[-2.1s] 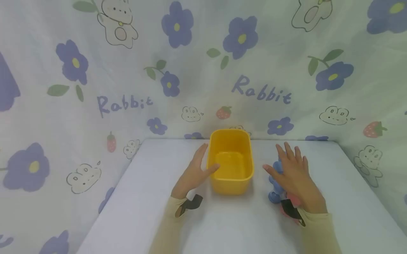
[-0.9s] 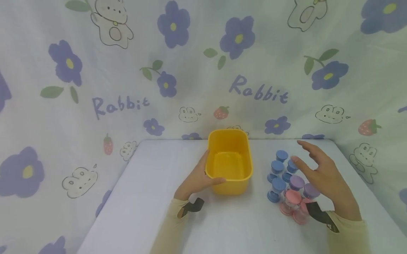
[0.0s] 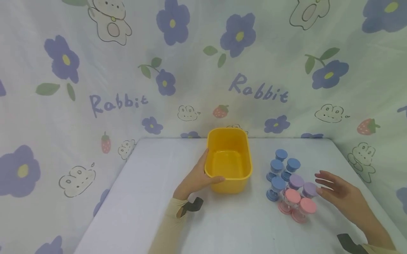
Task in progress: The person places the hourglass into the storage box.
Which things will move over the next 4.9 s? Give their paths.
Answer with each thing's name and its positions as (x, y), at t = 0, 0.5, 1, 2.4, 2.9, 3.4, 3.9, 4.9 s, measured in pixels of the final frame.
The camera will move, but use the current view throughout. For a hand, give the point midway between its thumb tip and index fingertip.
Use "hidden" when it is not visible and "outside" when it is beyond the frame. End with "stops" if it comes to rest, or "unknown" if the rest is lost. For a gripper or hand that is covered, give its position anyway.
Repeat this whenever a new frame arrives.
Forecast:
purple hourglass: (307, 193) (307, 193) (307, 195) (315, 187) (314, 179) (323, 172) (313, 158) (276, 144)
right hand: (312, 182) (307, 192) (306, 194) (315, 182) (313, 174) (322, 167) (313, 151) (275, 136)

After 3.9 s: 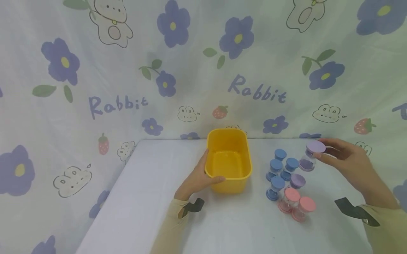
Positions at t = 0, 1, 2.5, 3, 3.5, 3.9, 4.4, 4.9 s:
purple hourglass: (311, 156) (275, 143) (235, 131) (226, 133) (220, 138) (217, 143) (218, 147) (218, 149)
right hand: (312, 150) (274, 136) (229, 123) (219, 127) (214, 133) (212, 138) (211, 141) (211, 145)

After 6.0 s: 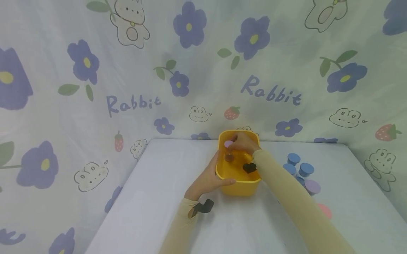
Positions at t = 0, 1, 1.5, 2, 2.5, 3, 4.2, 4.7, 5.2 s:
purple hourglass: (310, 188) (310, 188) (310, 188) (310, 188) (310, 188) (310, 188) (311, 189) (312, 184) (315, 176)
right hand: (222, 145) (235, 130) (269, 133) (299, 149) (309, 156) (314, 166) (307, 186) (309, 180) (312, 170)

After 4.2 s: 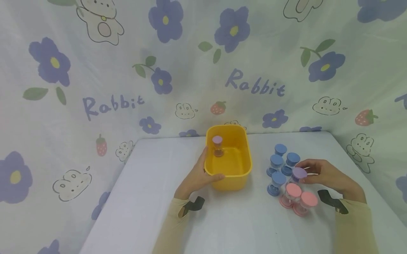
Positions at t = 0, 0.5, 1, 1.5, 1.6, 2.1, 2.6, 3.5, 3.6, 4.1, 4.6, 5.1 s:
purple hourglass: (296, 179) (297, 174) (300, 166) (299, 156) (297, 153) (282, 144) (265, 135) (234, 133) (231, 134) (221, 140) (216, 144) (215, 148)
right hand: (293, 176) (295, 170) (297, 161) (297, 151) (296, 147) (281, 137) (261, 127) (227, 127) (224, 128) (212, 134) (207, 139) (206, 144)

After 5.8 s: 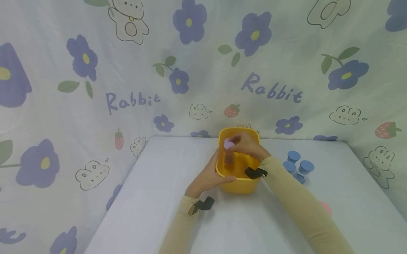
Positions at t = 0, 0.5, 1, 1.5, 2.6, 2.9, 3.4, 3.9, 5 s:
right hand: (220, 148) (221, 150) (221, 153) (219, 154) (227, 141) (237, 136) (264, 143) (291, 156) (317, 188)

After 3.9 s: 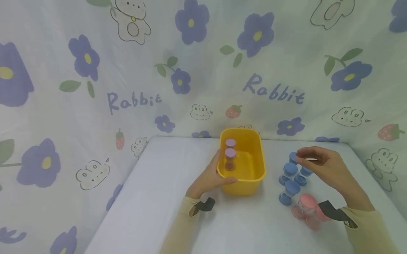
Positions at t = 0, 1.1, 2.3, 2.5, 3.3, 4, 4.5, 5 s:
pink hourglass: (317, 218) (317, 218) (319, 218) (318, 217) (329, 214) (340, 195) (339, 175) (316, 155)
right hand: (293, 158) (319, 190) (315, 214) (316, 214) (326, 208) (340, 190) (337, 168) (316, 146)

